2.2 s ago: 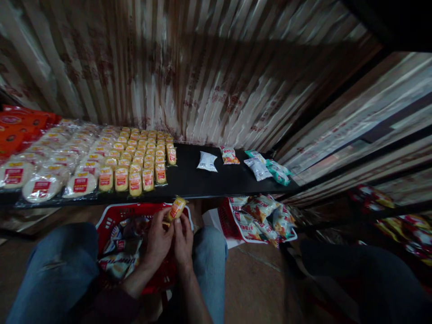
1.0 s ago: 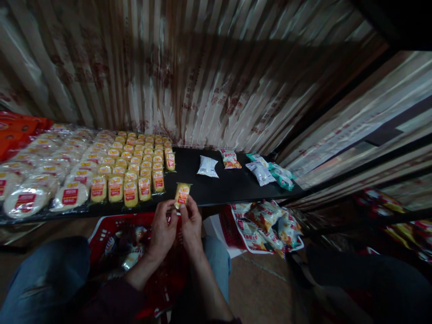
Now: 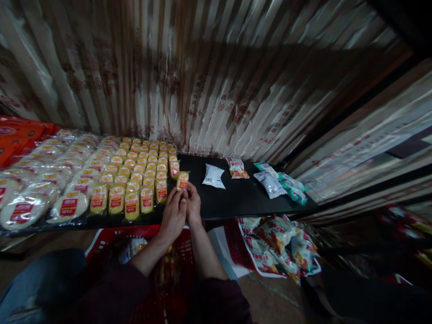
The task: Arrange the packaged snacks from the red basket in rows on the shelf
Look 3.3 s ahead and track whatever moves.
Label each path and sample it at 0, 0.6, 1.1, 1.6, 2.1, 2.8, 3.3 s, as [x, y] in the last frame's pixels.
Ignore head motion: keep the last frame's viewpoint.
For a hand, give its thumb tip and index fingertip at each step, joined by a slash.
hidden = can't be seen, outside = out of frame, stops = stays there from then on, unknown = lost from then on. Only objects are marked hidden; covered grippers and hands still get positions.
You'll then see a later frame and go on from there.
small yellow cake packet with red label: [183, 182] [180, 177] [177, 173] [176, 175] [175, 174] [175, 174] [175, 178]
left hand: [182, 199]/[184, 190] [183, 194]/[183, 186] [182, 191]/[180, 182] [183, 190]/[182, 180] [182, 192]/[180, 182] [185, 192]/[180, 180] [188, 208]/[188, 197]
right hand: [183, 189]/[184, 183] [182, 186]/[182, 179] [179, 183]/[179, 176] [184, 181]/[182, 176] [187, 163]/[180, 161] [192, 166]/[184, 165] [196, 180]/[186, 181]

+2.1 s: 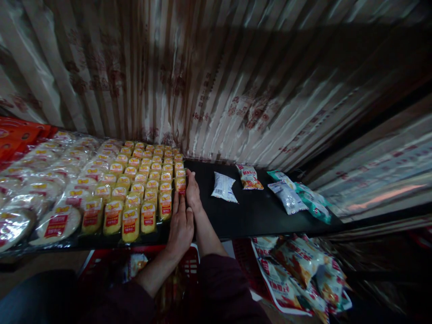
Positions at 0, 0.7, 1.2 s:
left hand: [188, 208]/[186, 195] [191, 209]/[185, 193] [195, 230]/[194, 213]
right hand: [193, 172]/[185, 169] [199, 177]/[190, 174] [204, 194]/[192, 193]

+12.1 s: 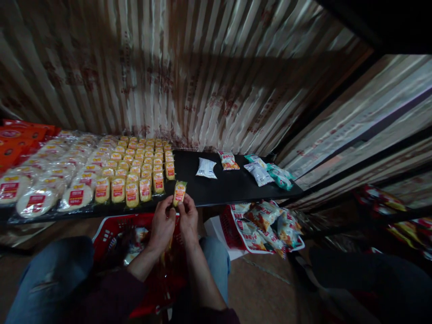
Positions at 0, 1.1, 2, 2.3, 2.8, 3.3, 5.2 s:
small yellow cake packet with red label: [180, 193] [171, 177] stops
left hand: [171, 209]/[174, 198] [173, 190]/[176, 184] [173, 197]/[175, 184] stops
right hand: [180, 201]/[181, 193] [174, 185]/[174, 177] [182, 176]/[179, 172] [179, 165]/[176, 164] [180, 160]/[177, 159] unknown

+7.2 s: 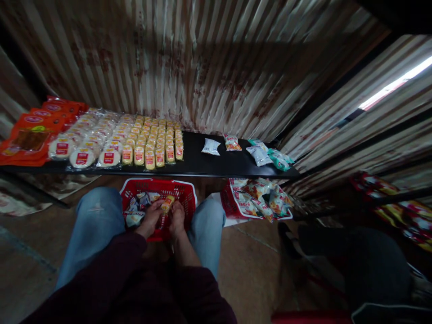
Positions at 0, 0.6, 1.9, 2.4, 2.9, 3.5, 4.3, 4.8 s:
small yellow cake packet with red label: [167, 204] [172, 197] [172, 195] [173, 195] [175, 193] [179, 190] [186, 189] [186, 184]
left hand: [167, 208]/[165, 202] [167, 193]/[165, 191] [173, 194]/[170, 193] [173, 194]/[170, 195] unknown
right hand: [176, 203]/[173, 203] [180, 199]/[183, 197] [176, 197]/[178, 194] [179, 196]/[177, 195] [180, 195]/[178, 193] [184, 193]/[183, 191] [189, 192]/[189, 190] [188, 189]/[188, 186]

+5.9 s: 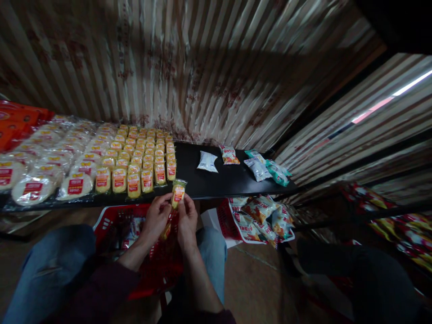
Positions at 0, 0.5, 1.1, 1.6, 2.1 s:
small yellow cake packet with red label: [178, 193] [176, 181] [174, 176] stops
left hand: [170, 204]/[174, 195] [170, 195]/[172, 184] [170, 193]/[174, 182] [168, 196]/[175, 182] [170, 195]/[177, 185]
right hand: [181, 201]/[182, 194] [179, 187]/[180, 180] [178, 182]/[178, 176] [177, 183]/[177, 177] [189, 169]/[185, 166]

